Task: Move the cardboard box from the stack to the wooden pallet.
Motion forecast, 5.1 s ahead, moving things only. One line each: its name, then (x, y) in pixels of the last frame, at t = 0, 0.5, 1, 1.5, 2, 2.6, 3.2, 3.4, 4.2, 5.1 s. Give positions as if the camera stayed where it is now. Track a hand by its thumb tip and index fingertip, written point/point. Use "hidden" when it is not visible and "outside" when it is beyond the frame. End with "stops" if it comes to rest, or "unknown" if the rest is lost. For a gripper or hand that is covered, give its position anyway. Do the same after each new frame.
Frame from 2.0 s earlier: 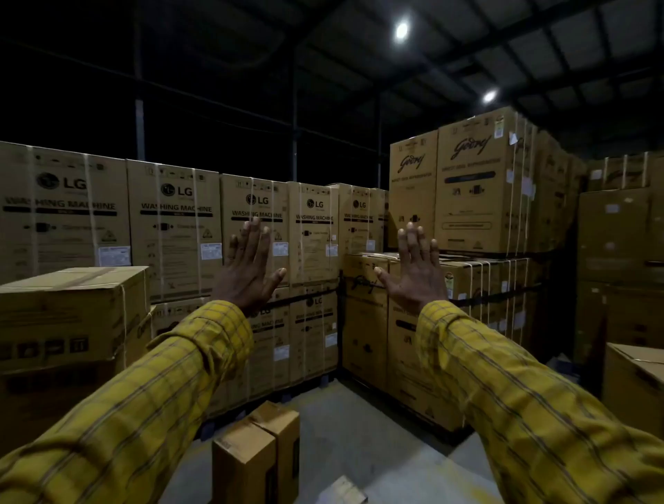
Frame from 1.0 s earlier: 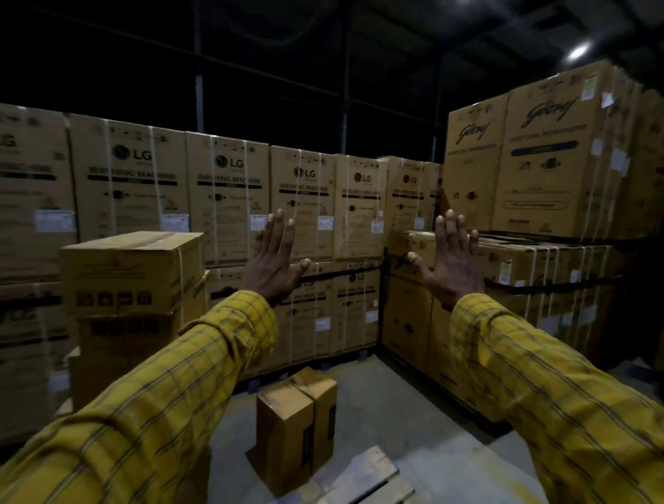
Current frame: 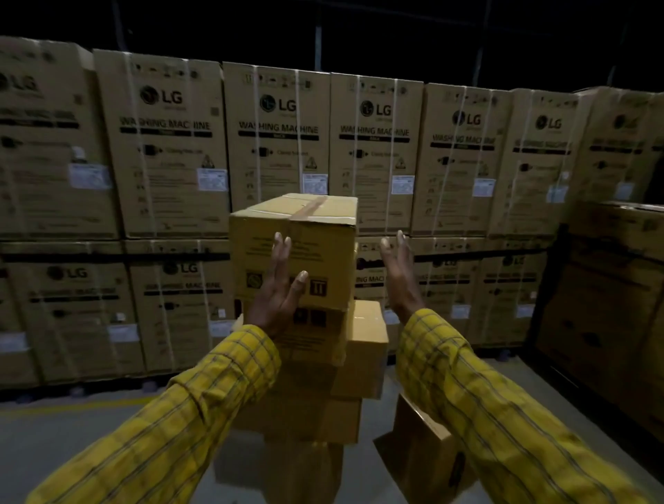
strapped cardboard box with brown tape: (296, 247) (297, 246) (304, 245) (394, 237) (522, 262) (549, 406) (543, 475) (535, 501) outside (527, 477)
left hand: (303, 271)/(287, 238) (241, 216)/(227, 209) (249, 207)/(253, 217) (329, 217)/(334, 222) (423, 280)/(433, 283) (500, 417)/(491, 386) (496, 466)/(498, 442) (494, 488)/(494, 464) outside/(488, 483) (488, 454)/(488, 435)
right hand: (384, 239)/(399, 229) (351, 200)/(354, 208) (350, 214)/(335, 221) (453, 228)/(449, 222) (607, 295)/(610, 293) (574, 456)/(615, 449) outside outside outside (488, 466)/(506, 467)

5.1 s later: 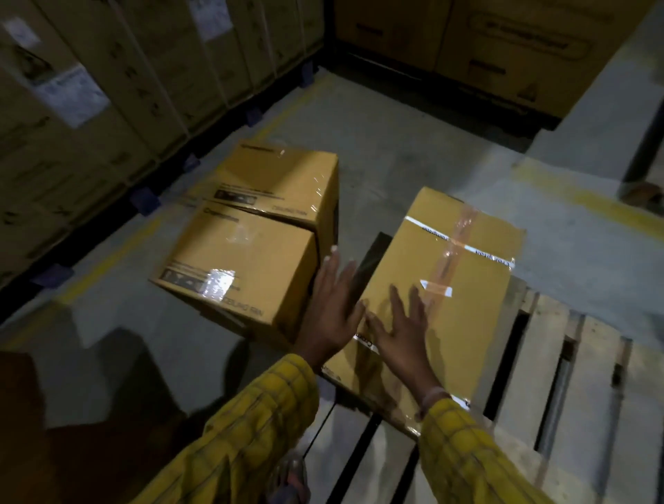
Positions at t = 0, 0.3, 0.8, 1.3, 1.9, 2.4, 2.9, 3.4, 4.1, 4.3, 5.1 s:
Crompton ceiling fan box: (241, 270) (241, 270) (230, 290) (200, 300) (304, 246) (553, 292) (597, 265) (603, 243) (573, 337) outside outside
left hand: (364, 298)/(349, 258) (255, 266)/(217, 255) (220, 283)/(152, 313) (162, 282)/(110, 287) unknown
right hand: (369, 312)/(392, 285) (257, 245)/(261, 213) (225, 264)/(254, 223) (208, 274)/(228, 241) unknown

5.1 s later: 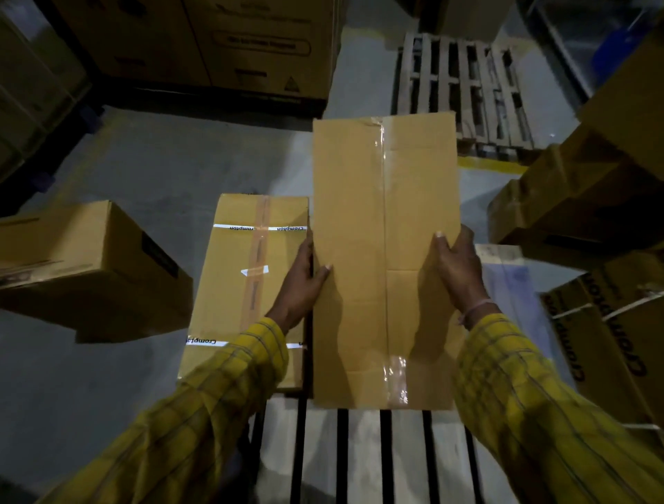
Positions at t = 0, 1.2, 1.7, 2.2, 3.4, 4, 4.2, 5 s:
Crompton ceiling fan box: (386, 260) (349, 299) (350, 300) stops
Crompton ceiling fan box: (88, 270) (88, 270) (88, 270) (88, 270) (77, 253) (28, 190) (71, 148) (334, 300)
left hand: (330, 265)/(319, 233) (312, 311)/(307, 288) (319, 326)/(314, 301) (292, 334)/(285, 304) (9, 231)/outside outside outside (196, 216)/(259, 269)
right hand: (439, 233)/(453, 224) (350, 336)/(377, 304) (346, 346)/(377, 309) (304, 335)/(322, 297) (62, 239)/(96, 198) (27, 185)/(85, 103) (77, 127)/(175, 12) (506, 183)/(428, 231)

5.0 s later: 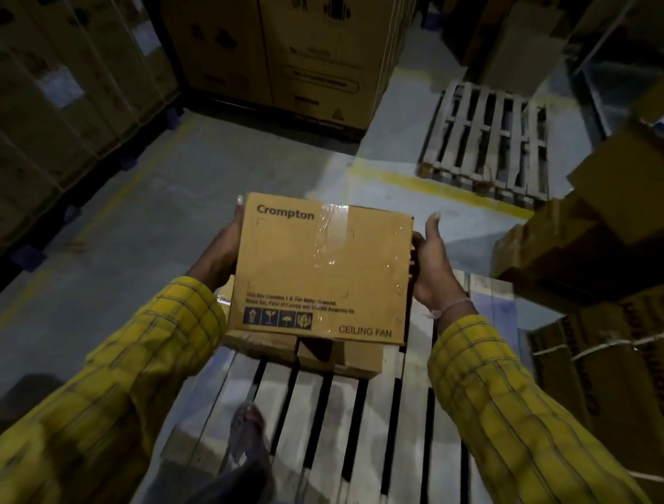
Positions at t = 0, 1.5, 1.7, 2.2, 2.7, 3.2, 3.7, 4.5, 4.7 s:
Crompton ceiling fan box: (324, 270) (469, 297) (444, 310) (424, 321) (420, 321) (419, 319) (419, 318) stops
left hand: (256, 201)/(281, 236) (432, 336)/(429, 305) (417, 346)/(410, 322) (393, 372)/(394, 336) (381, 388)/(391, 340) (384, 388)/(390, 339) (385, 383)/(390, 339) (402, 349)/(384, 307) (340, 348)/(314, 314)
right hand: (428, 212)/(385, 234) (488, 346)/(516, 333) (463, 353)/(488, 340) (442, 358)/(464, 343) (436, 356)/(462, 343) (417, 375)/(453, 348) (417, 389)/(449, 346) (403, 363)/(442, 322) (368, 371)/(403, 317)

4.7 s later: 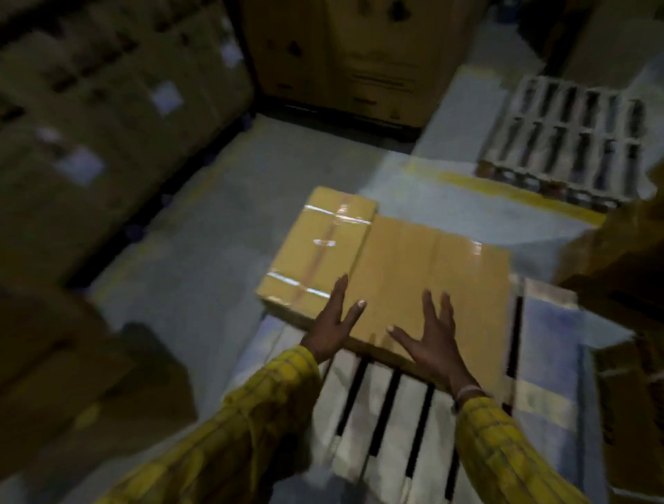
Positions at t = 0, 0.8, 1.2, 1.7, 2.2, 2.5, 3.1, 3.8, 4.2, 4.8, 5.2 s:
strapped Crompton box with two white labels: hidden outside outside outside outside outside (373, 155) (505, 169) (620, 213) (646, 323) (597, 349)
left hand: (363, 304)/(345, 276) outside unknown
right hand: (387, 329)/(427, 289) outside unknown

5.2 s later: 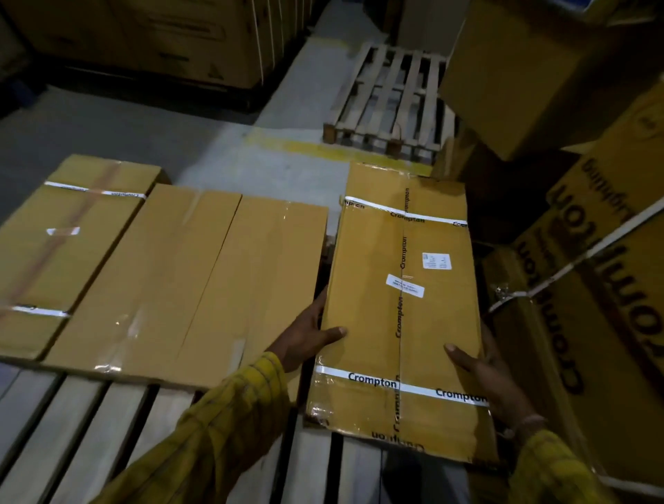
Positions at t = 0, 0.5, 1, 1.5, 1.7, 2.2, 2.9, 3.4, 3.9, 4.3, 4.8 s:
strapped Crompton box with two white labels: (403, 307) (375, 315) (375, 310) (372, 308) (373, 307) (410, 289) (410, 289) (410, 289) (410, 289) (410, 289) hidden
left hand: (345, 330)/(336, 286) (322, 341)/(310, 301) (320, 339)/(308, 303) (328, 405)/(330, 344) (329, 404)/(329, 344) (304, 418)/(295, 312) unknown
right hand: (448, 347)/(465, 316) (407, 345)/(429, 322) (410, 338)/(427, 316) (363, 434)/(386, 360) (365, 437)/(385, 361) (365, 440)/(439, 305) unknown

